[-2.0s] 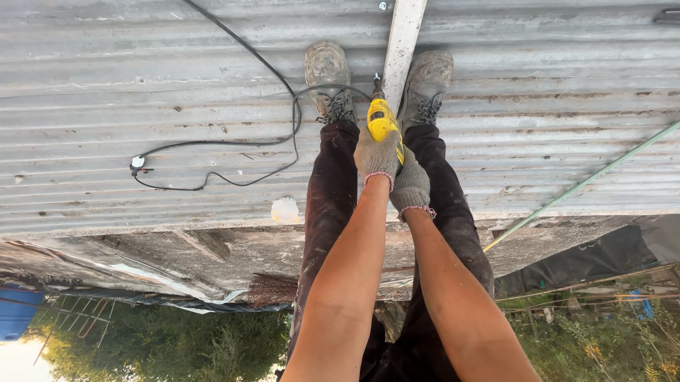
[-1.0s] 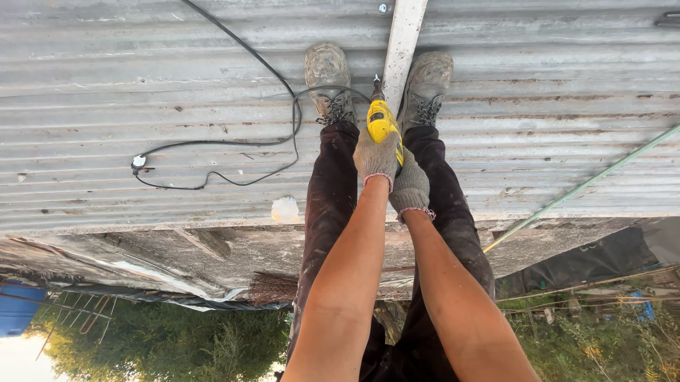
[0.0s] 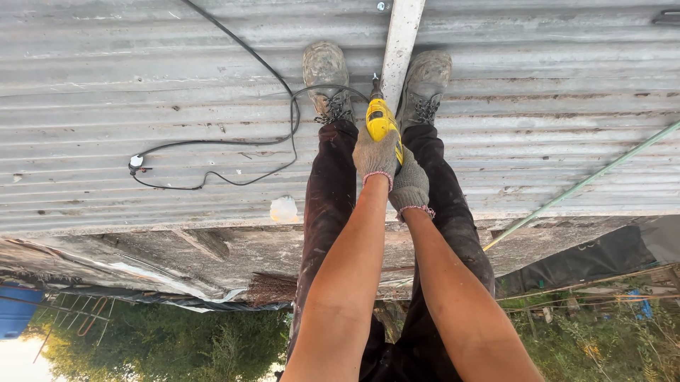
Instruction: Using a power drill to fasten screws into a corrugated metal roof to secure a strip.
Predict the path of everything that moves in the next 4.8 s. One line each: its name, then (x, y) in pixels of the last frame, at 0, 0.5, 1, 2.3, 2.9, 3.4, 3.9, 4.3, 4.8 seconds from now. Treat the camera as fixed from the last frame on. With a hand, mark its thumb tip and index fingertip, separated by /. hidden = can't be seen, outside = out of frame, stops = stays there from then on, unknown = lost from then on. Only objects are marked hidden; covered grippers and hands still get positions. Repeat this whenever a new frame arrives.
yellow corded power drill: (379, 120) (379, 120) (380, 120) (380, 115) (379, 114) (376, 131) (401, 251) (438, 326) (343, 381)
left hand: (395, 131)/(370, 128) (395, 131)/(371, 128) (396, 131)/(371, 127) (396, 126)/(375, 123) (396, 125)/(376, 122) (391, 143)/(371, 136) (419, 280)/(384, 228) (442, 381)/(410, 320) outside
right hand: (388, 166)/(399, 155) (387, 166)/(399, 153) (388, 165)/(399, 152) (386, 159)/(400, 145) (380, 156)/(398, 140) (368, 186)/(388, 161) (423, 268)/(410, 219) (462, 316)/(430, 281) outside/(336, 337)

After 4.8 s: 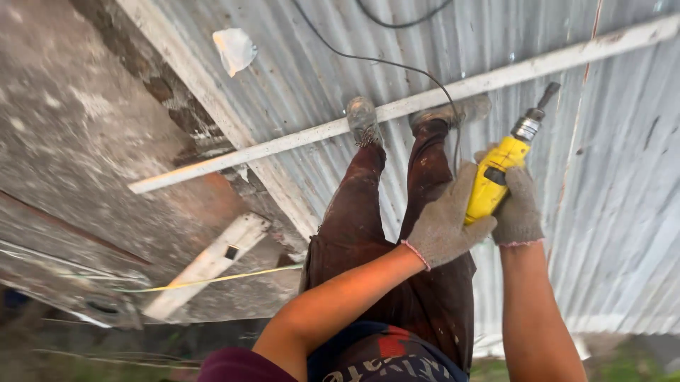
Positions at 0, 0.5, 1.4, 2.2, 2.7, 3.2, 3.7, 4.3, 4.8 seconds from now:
yellow corded power drill: (495, 178) (480, 206) (394, 158) (378, 20) stops
clear plastic bag of screws: (234, 50) (234, 50) (234, 50) (234, 50) (234, 50) (234, 50) (234, 50) (238, 54) (255, 106)
left hand: (495, 221)/(476, 161) (412, 267)/(425, 211) (265, 157)/(265, 149) (281, 101)/(275, 103) (283, 105)/(259, 84) (289, 105)/(262, 87) (279, 103)/(276, 106) (238, 59)/(238, 55) (251, 103)/(252, 99)
right hand: (509, 172)/(494, 146) (454, 202)/(453, 180) (359, 172)/(373, 143) (355, 34)/(356, 12) (354, 22)/(359, 6) (350, 25)/outside (339, 61)/(352, 45) (302, 124)/(307, 113) (320, 144)/(324, 134)

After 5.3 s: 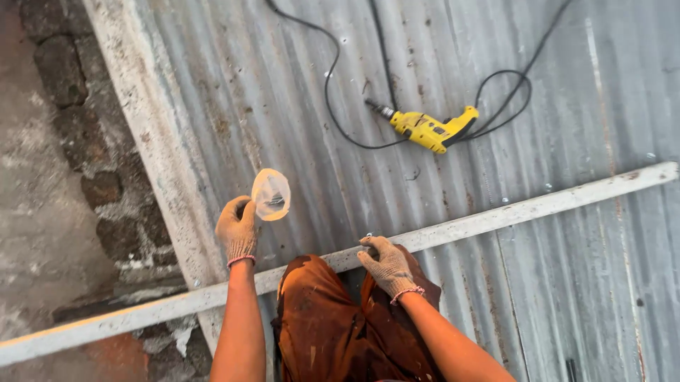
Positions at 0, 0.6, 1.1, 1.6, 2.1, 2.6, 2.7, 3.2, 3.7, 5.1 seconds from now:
clear plastic bag of screws: (271, 195) (256, 194) (265, 198) (267, 191) stops
silver roofing screw: hidden hidden hidden hidden hidden hidden hidden (303, 234) (328, 229) (366, 279)
left hand: (253, 205)/(250, 201) (271, 210)/(278, 201) (292, 220)/(282, 192) (291, 203)/(289, 197) (287, 188)/(286, 188) (277, 191)/(276, 192) (276, 194)/(276, 194) (300, 235)/(299, 226) (309, 229)/(312, 220) (355, 264)/(360, 252)
right hand: (358, 254)/(361, 244) (357, 254)/(359, 245) (353, 255)/(355, 244) (350, 250)/(353, 241) (351, 253)/(354, 244) (348, 250)/(354, 242) (350, 251)/(354, 243) (326, 237)/(329, 216) (338, 228)/(336, 224) (364, 275)/(360, 274)

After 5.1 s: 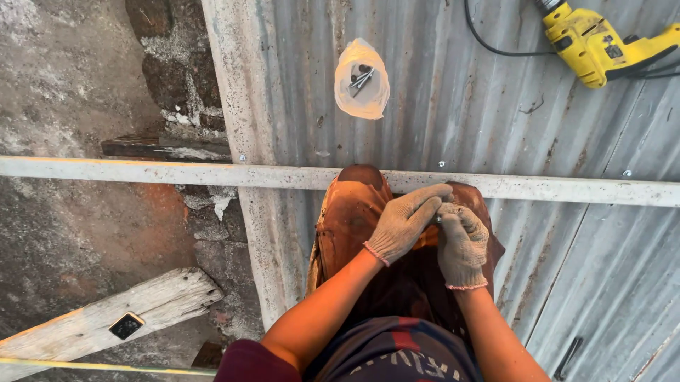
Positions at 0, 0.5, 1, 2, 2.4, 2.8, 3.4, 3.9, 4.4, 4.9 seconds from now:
clear plastic bag of screws: (361, 80) (361, 80) (361, 80) (348, 57) (373, 62) (371, 65) (366, 70) (372, 73) (380, 70) (373, 70)
silver roofing screw: (440, 218) (414, 214) (363, 157) (315, 79) (322, 64) (333, 64) (330, 71) (330, 71) (338, 66) (339, 75)
left hand: (439, 199)/(449, 187) (431, 221)/(432, 190) (382, 174)/(375, 167) (346, 86)/(327, 76) (355, 77)/(337, 64) (352, 81)/(344, 72) (346, 84)/(339, 77) (350, 83)/(340, 74) (358, 80)/(349, 73) (356, 88)/(350, 80)
right hand: (438, 213)/(435, 209) (427, 207)/(410, 199) (430, 180)/(420, 170) (345, 78)/(350, 68) (366, 93)/(374, 85) (381, 84)/(381, 87) (355, 92)/(367, 98) (375, 89)/(377, 85) (387, 89)/(395, 93) (363, 86)/(364, 81)

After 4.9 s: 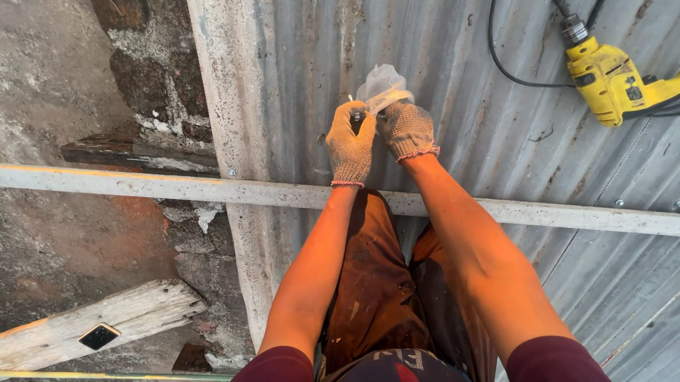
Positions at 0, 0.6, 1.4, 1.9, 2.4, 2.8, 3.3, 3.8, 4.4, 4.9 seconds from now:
clear plastic bag of screws: (384, 90) (391, 94) (209, 74) (149, 37) stops
silver roofing screw: (351, 100) (349, 92) hidden hidden (400, 177) (420, 178) (444, 181) (471, 188) (464, 182) (440, 106)
silver roofing screw: hidden hidden (435, 192) (422, 189) (419, 197) (455, 212) (447, 205) (472, 216) (467, 218) (437, 126)
left hand: (368, 115)/(362, 105) (369, 109)/(361, 103) (148, 100)/(133, 95) (178, 106)/(184, 102) (413, 203)/(415, 191) (432, 201)/(436, 195) (452, 205)/(455, 198) (472, 210)/(480, 202) (482, 229)/(470, 195) (459, 133)/(443, 125)
right hand: (375, 112)/(376, 105) (401, 120)/(406, 124) (419, 196)/(426, 198) (408, 193)/(416, 199) (413, 196)/(408, 196) (433, 217)/(432, 192) (444, 215)/(430, 202) (452, 221)/(456, 213) (478, 206)/(465, 213) (554, 170)/(566, 165)

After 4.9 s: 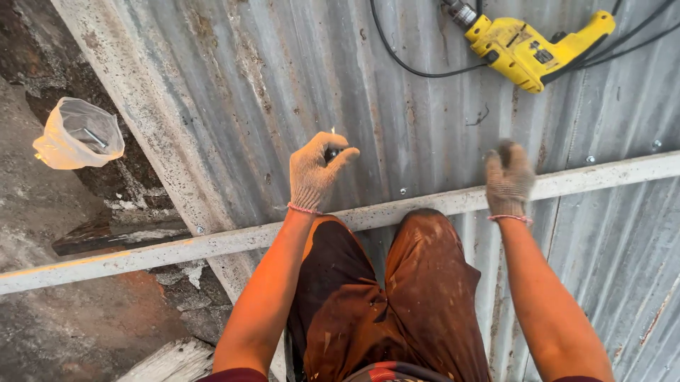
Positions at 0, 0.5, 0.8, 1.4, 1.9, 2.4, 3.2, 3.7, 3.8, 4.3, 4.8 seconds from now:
yellow corded power drill: (515, 53) (515, 53) (515, 53) (515, 53) (512, 52) (545, 80) (539, 300) (569, 320) (573, 319) (569, 332) (579, 299)
silver roofing screw: (334, 132) (356, 47) (349, 37) (345, 37) (346, 69) (347, 102) (426, 278) (450, 268) (464, 262) (499, 239) (508, 215)
silver roofing screw: (333, 153) (366, 62) (361, 50) (353, 29) (347, 33) (359, 57) hidden hidden hidden hidden hidden
left hand: (359, 152)/(345, 148) (372, 67)/(367, 64) (372, 60)/(364, 47) (365, 47)/(366, 44) (366, 49)/(361, 32) (360, 120)/(356, 103) (434, 277)/(441, 271) (464, 263)/(473, 263) (476, 261)/(483, 263) (508, 250)/(517, 245) (524, 217)/(525, 221)
right hand: (491, 151)/(502, 143) (481, 149)/(519, 123) (484, 146)/(523, 121) (512, 138)/(533, 111) (496, 71)/outside (518, 111)/(537, 82) (557, 361)/(518, 285) (604, 375)/(553, 293) (605, 372)/(563, 288) (583, 372)/(578, 297) outside/(630, 297)

